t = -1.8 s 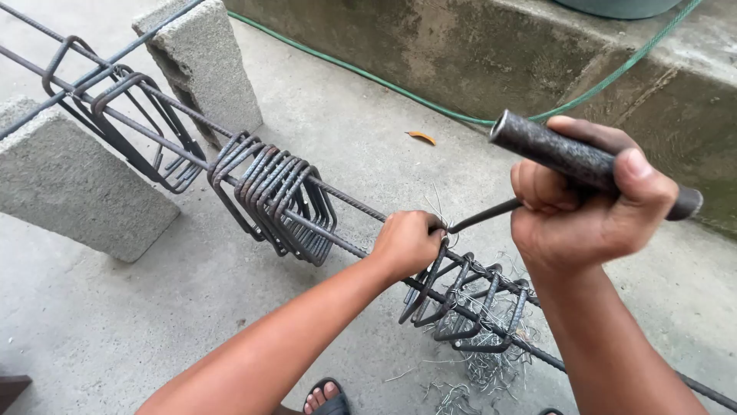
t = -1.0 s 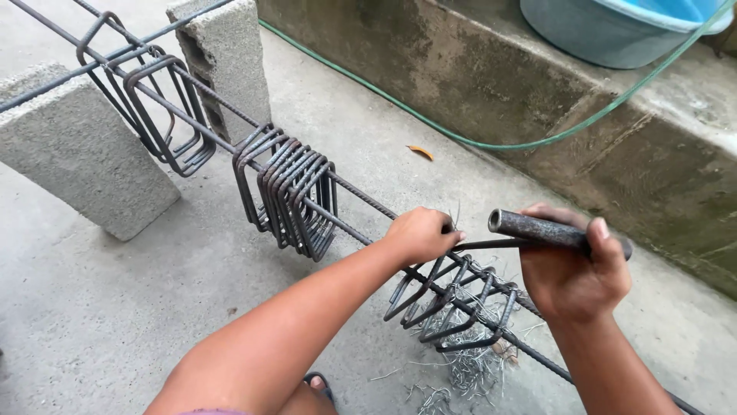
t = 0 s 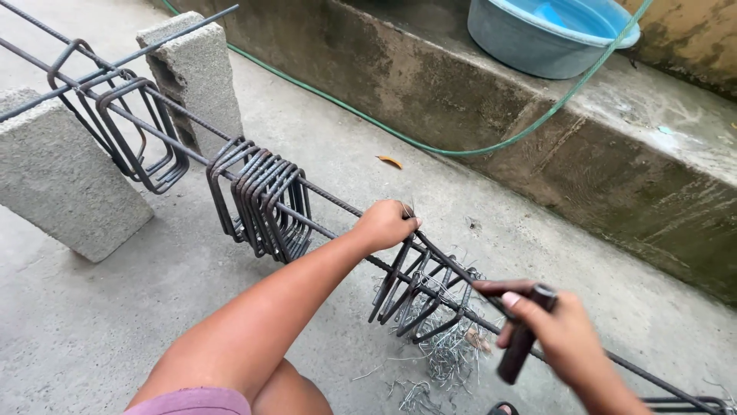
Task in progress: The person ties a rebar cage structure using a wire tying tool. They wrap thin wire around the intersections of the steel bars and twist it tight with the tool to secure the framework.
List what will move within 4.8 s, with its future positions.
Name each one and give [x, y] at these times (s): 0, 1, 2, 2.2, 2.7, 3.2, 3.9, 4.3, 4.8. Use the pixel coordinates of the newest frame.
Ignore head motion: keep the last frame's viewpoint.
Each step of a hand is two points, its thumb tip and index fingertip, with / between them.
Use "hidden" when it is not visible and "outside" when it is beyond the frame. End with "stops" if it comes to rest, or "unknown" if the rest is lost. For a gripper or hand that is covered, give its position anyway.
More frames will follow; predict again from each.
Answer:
T-handled metal wire tying hook: [495, 302] [524, 200] [432, 173] [408, 165] [378, 164] [349, 166] [311, 171] [311, 261] [411, 310]
thin tie wire piece: [412, 216] [417, 220] [420, 214] [420, 212] [427, 229] [415, 218] [409, 216] [404, 215] [419, 226]
left hand: [415, 224]/[408, 225] [418, 222]/[407, 232] [417, 219]/[411, 230] [416, 217]/[412, 228] [395, 297]/[379, 293] [403, 269]/[380, 297] [400, 270]/[383, 296] [350, 320]/[355, 286] [368, 270]/[353, 263]
right hand: [512, 308]/[485, 290] [541, 172]/[564, 195] [424, 136]/[436, 138] [387, 129]/[397, 131] [353, 126]/[357, 126] [314, 136]/[318, 138] [302, 143]/[298, 151] [272, 256]/[287, 243] [373, 372]/[382, 361]

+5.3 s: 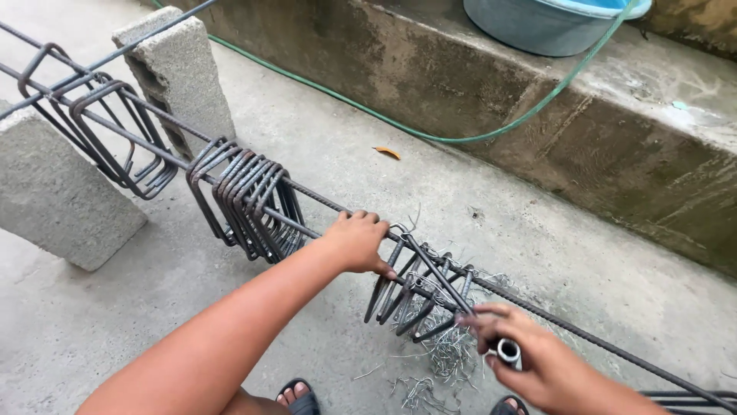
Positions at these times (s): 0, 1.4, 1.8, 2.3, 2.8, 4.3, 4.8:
T-handled metal wire tying hook: [463, 305] [492, 299] [507, 289] [471, 320] [516, 266] [474, 199] [480, 194]
thin tie wire piece: [408, 228] [402, 225] [395, 220] [404, 222] [414, 214] [406, 231] [406, 231]
left hand: [395, 280]/[381, 231] [370, 247]/[368, 224] [390, 229]/[385, 224] [383, 229]/[393, 220] [406, 203]/[406, 201] [401, 250]/[395, 215] [404, 252]/[391, 232]
right hand: [487, 365]/[483, 360] [522, 331]/[509, 326] [538, 313]/[527, 307] [502, 358]/[490, 357] [584, 213]/[534, 233] [541, 255]/[534, 244] [560, 254]/[556, 234]

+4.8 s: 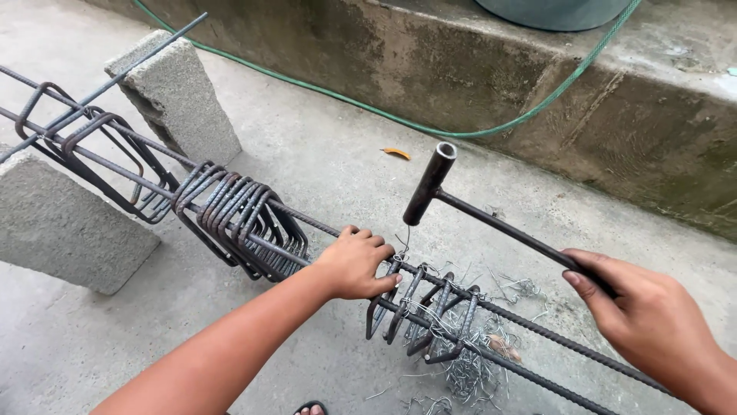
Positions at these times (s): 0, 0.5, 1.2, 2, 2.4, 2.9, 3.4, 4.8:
T-handled metal wire tying hook: [474, 212] [462, 230] [454, 250] [459, 234] [447, 244] [450, 236] [454, 236] [508, 213]
left hand: [396, 278]/[384, 254] [397, 277]/[383, 254] [396, 274]/[386, 251] [379, 248]/[394, 230] [405, 283]/[433, 261] [391, 289]/[374, 277] [389, 292]/[376, 280] [389, 288]/[371, 283]
right hand: [575, 285]/[569, 258] [549, 291]/[532, 253] [516, 326]/[491, 290] [511, 276]/[491, 248] [496, 287]/[476, 254] [503, 282]/[482, 252] [497, 268]/[477, 247] [575, 254]/[559, 225]

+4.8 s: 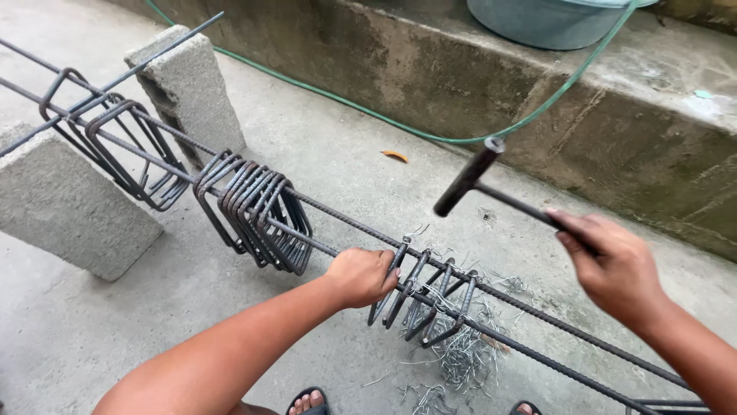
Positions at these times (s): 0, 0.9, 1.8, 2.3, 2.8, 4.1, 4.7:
T-handled metal wire tying hook: [507, 201] [459, 235] [468, 238] [525, 190] [472, 224] [489, 197] [461, 235]
right hand: [563, 236]/[550, 211] [518, 270]/[495, 238] [503, 259]/[493, 252] [553, 227]/[550, 236] [511, 251]/[509, 242] [514, 242]/[507, 218] [497, 261]/[483, 250]

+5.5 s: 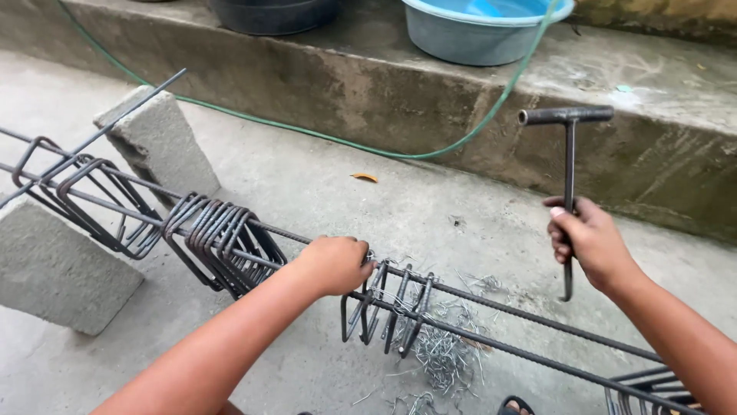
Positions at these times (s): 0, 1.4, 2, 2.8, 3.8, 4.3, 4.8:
T-handled metal wire tying hook: [570, 167] [480, 250] [480, 238] [618, 247] [437, 217] [398, 216] [372, 220]
left hand: [372, 262]/[352, 259] [403, 298]/[411, 264] [402, 296]/[408, 266] [381, 264]/[374, 269] [384, 340]/[370, 339] [376, 325]/[371, 328] [375, 323]/[373, 326]
right hand: [557, 215]/[546, 207] [503, 276]/[499, 287] [500, 260]/[492, 269] [609, 227]/[621, 240] [443, 203]/[431, 226] [394, 187]/[398, 218] [362, 200]/[365, 231]

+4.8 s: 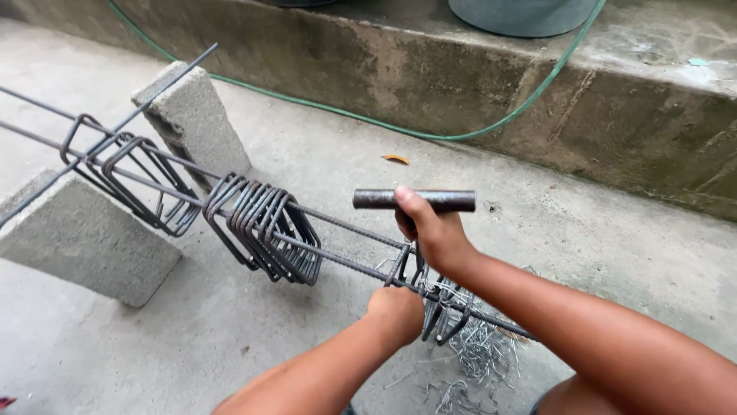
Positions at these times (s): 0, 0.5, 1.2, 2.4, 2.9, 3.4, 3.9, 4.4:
T-handled metal wire tying hook: [415, 213] [406, 209] [434, 207] [607, 261] [687, 308] [692, 324] [685, 323] [634, 324]
left hand: [406, 315]/[403, 317] [410, 309]/[405, 318] [407, 306]/[402, 315] [409, 273]/[394, 280] [403, 270]/[387, 277] [402, 339]/[402, 356] [422, 384]/[421, 381] [440, 379]/[437, 377]
right hand: [405, 191]/[406, 224] [386, 188]/[402, 232] [424, 181]/[429, 223] [553, 281]/[560, 267] [660, 317]/[671, 322] [675, 327]/[686, 329] [688, 328]/[694, 331] [635, 326]/[641, 334]

